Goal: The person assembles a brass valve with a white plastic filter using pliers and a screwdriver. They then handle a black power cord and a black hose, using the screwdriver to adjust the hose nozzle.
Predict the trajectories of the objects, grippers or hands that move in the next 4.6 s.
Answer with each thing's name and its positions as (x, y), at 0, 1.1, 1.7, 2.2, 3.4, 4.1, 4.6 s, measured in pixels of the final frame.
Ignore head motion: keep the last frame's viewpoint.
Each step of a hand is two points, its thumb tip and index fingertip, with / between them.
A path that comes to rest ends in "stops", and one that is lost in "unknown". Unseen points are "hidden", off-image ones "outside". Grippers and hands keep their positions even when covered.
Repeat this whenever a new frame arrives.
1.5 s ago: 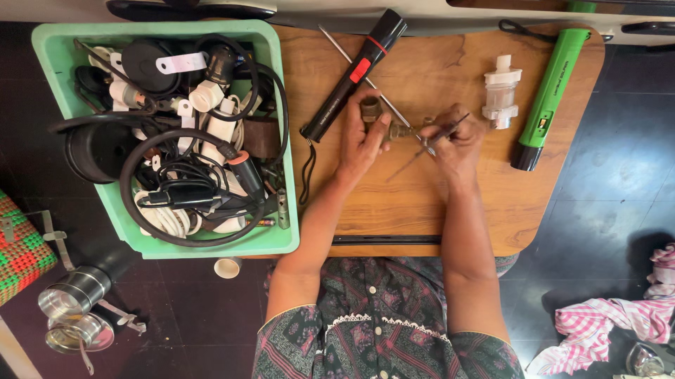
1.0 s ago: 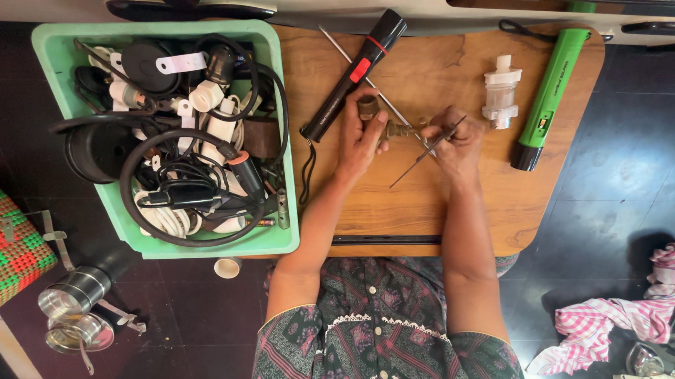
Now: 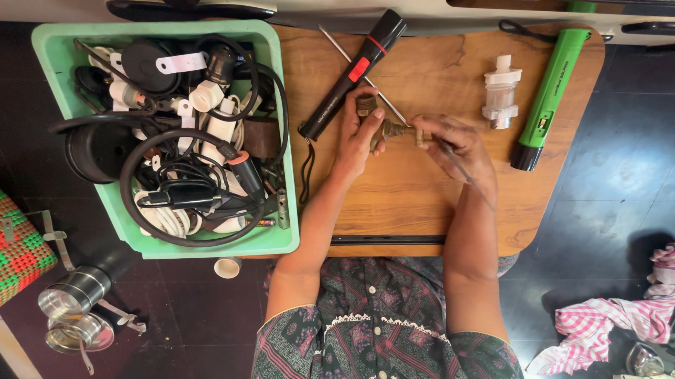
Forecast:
dark metal pliers: (457, 163) (443, 158) (450, 168) (452, 166) (436, 156) (442, 161) (448, 169)
right hand: (422, 145)/(418, 124) (413, 146)/(417, 125) (419, 164)/(422, 119) (425, 157)/(431, 131) (413, 130)/(413, 116) (427, 129)/(437, 141) (417, 150)/(424, 125)

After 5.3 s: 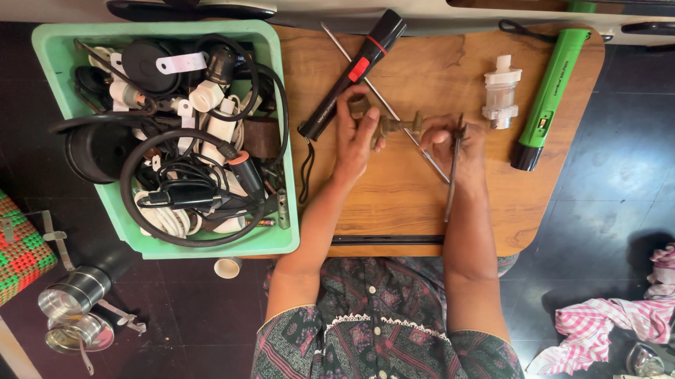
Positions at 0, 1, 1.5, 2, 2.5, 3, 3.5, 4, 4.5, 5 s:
dark metal pliers: (456, 158) (463, 153) (461, 150) (458, 158) (460, 158) (474, 149) (469, 145) (472, 145) (474, 143) (469, 139)
left hand: (374, 111)/(365, 92) (384, 119)/(373, 95) stops

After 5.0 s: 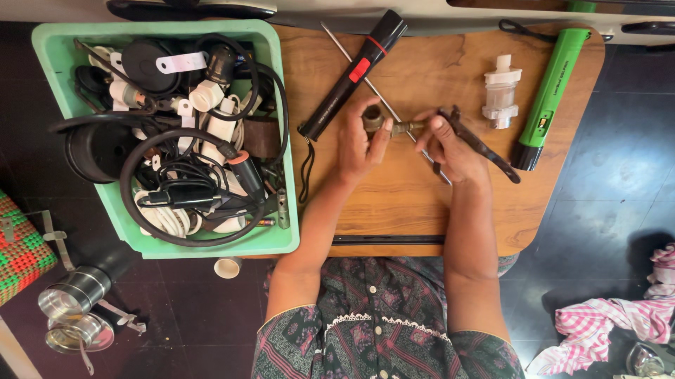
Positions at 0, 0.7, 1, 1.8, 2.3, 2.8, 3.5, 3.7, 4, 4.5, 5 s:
brass valve: (395, 126) (392, 124) (394, 126) (392, 125) (390, 124) (389, 122) (393, 125) (377, 116) (395, 124) stops
left hand: (387, 120)/(373, 98) (383, 117)/(368, 95) (385, 119)/(371, 97) (384, 118)/(368, 96) (381, 117)/(369, 95) (380, 115)/(365, 94) (385, 123)/(369, 102) (365, 107)/(353, 86) (386, 114)/(380, 93) (380, 112)/(374, 92) (377, 110)/(376, 91)
right hand: (437, 120)/(422, 122) (435, 120)/(430, 115) (422, 136)/(426, 121) (443, 114)/(432, 110) (442, 124)/(434, 108) (458, 116)/(436, 114) (438, 119)/(427, 130) (427, 128)/(423, 112) (416, 135)/(424, 115) (422, 127)/(426, 115) (437, 127)/(437, 108)

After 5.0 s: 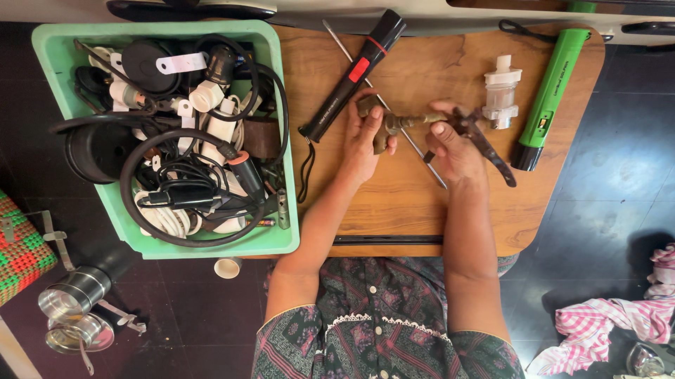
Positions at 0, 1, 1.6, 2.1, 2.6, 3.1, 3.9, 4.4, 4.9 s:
dark metal pliers: (477, 139) (447, 132) (432, 142) (414, 165) (409, 164) (409, 137) (490, 131) (478, 125) (470, 126)
left hand: (377, 109)/(376, 91) (374, 113)/(375, 89) (368, 110)/(372, 88) (370, 112)/(373, 85) (388, 117)/(394, 98) (398, 126)/(387, 110) (371, 116)/(382, 92) (397, 130)/(385, 101) (389, 124)/(384, 102)
right hand: (437, 127)/(437, 108) (441, 129)/(439, 105) (447, 136)/(444, 135) (435, 158)/(429, 161) (426, 147)/(423, 149) (427, 127)/(418, 138) (438, 132)/(438, 123) (455, 119)/(428, 102) (449, 130)/(448, 103)

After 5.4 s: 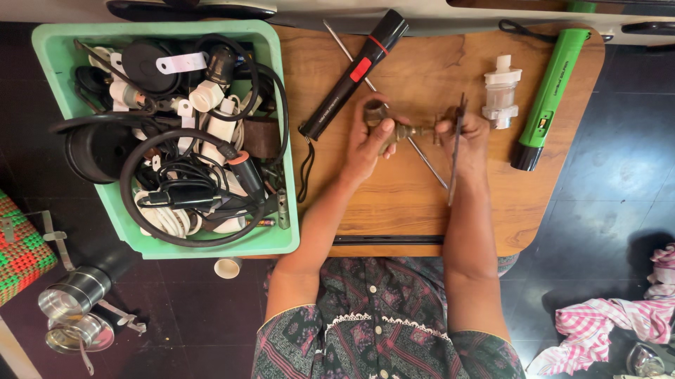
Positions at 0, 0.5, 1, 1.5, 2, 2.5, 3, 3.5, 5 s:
dark metal pliers: (458, 139) (463, 143) (443, 149) (452, 140) (427, 140) (449, 155) (459, 143) (445, 136) (461, 144)
left hand: (388, 120)/(385, 101) (383, 118)/(383, 98) (371, 109)/(372, 92) (372, 108)/(373, 92) (372, 107)/(373, 91) (371, 108)/(376, 91) (385, 113)/(384, 93) (385, 115)/(387, 96) (379, 109)/(382, 91)
right hand: (431, 119)/(442, 127) (435, 124)/(440, 125) (427, 144)/(435, 100) (439, 140)/(442, 117) (420, 140)/(424, 113) (421, 156)/(425, 120) (430, 121)/(434, 115) (431, 123)/(430, 126) (433, 131)/(432, 120)

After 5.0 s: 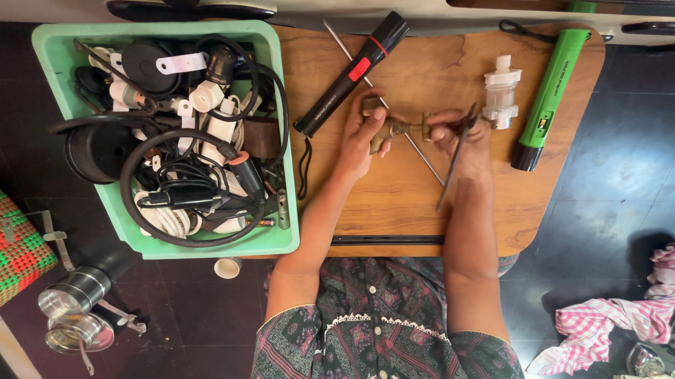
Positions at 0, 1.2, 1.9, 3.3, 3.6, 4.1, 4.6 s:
dark metal pliers: (461, 144) (438, 142) (437, 150) (457, 130) (434, 147) (457, 150) (453, 157)
right hand: (433, 131)/(432, 121) (422, 128)/(430, 133) (428, 147)/(428, 123) (437, 122)/(439, 109) (428, 144)/(430, 124) (431, 140)/(433, 118) (429, 136)/(438, 119)

